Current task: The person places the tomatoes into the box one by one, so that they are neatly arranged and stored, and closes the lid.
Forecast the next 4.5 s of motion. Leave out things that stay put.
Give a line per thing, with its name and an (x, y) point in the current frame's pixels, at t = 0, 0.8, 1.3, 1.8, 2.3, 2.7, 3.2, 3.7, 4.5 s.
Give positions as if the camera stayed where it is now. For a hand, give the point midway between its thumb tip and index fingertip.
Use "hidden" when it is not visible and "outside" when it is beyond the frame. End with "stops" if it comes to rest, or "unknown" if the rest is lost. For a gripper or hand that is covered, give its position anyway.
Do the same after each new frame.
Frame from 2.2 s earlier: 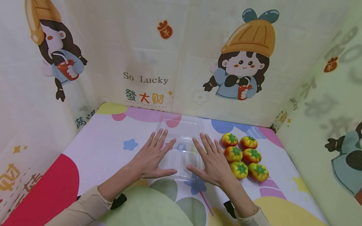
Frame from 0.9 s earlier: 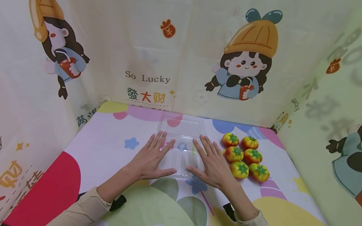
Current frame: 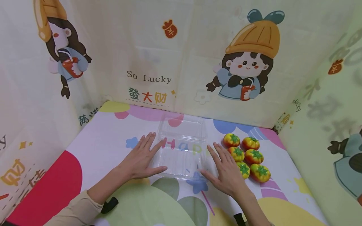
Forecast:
red and yellow tomato: (242, 170) (242, 170) (242, 170) (242, 170) (238, 169) (238, 169) (238, 171) (237, 170) (227, 160)
left hand: (164, 155) (161, 153) (160, 148) (162, 146) (161, 146) (159, 146) stops
right hand: (205, 161) (224, 161) (230, 167) (231, 171) (234, 172) (235, 172) (235, 172) (234, 172) (224, 163)

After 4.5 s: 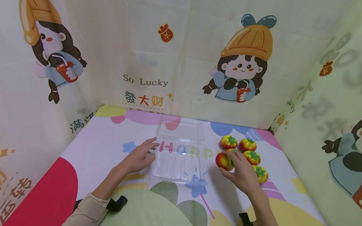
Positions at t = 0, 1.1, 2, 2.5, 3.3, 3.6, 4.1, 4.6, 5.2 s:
red and yellow tomato: (225, 161) (200, 149) (178, 151) (173, 151) (168, 151) (165, 151) stops
right hand: (222, 164) (197, 151) (174, 152) (169, 151) (165, 150) (164, 150) (170, 149) (183, 150) (196, 146)

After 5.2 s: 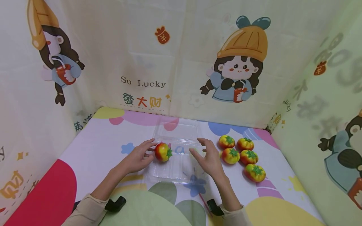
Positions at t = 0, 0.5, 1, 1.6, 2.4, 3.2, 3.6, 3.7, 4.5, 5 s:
right hand: (194, 146) (205, 142) (216, 140) (224, 144) (230, 150) (228, 155) (228, 156) (228, 156) (227, 156) (225, 153)

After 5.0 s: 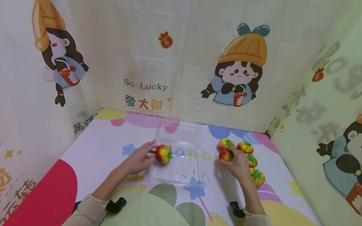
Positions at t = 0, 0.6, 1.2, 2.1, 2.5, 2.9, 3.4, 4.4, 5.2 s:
red and yellow tomato: (226, 156) (219, 153) (210, 153) (195, 155) (187, 158) (179, 161) (171, 166) (164, 169) (160, 170)
right hand: (225, 156) (217, 153) (208, 154) (192, 155) (184, 158) (176, 162) (168, 165) (162, 166) (161, 168)

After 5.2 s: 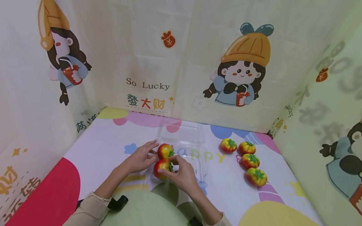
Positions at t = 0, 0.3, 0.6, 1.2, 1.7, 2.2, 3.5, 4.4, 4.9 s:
right hand: (163, 167) (166, 165) (170, 161) (181, 156) (192, 152) (200, 149) (219, 143) (225, 142) (226, 143)

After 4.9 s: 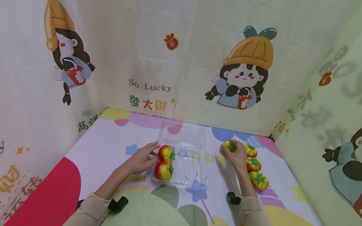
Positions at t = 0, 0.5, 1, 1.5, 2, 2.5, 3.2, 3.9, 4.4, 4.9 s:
red and yellow tomato: (230, 147) (229, 147) (228, 147) (228, 147) (229, 147) (229, 146) (227, 147) (222, 148) (219, 147) (216, 146)
right hand: (227, 145) (227, 145) (226, 146) (227, 147) (228, 145) (229, 145) (228, 146) (223, 146) (220, 144) (217, 144)

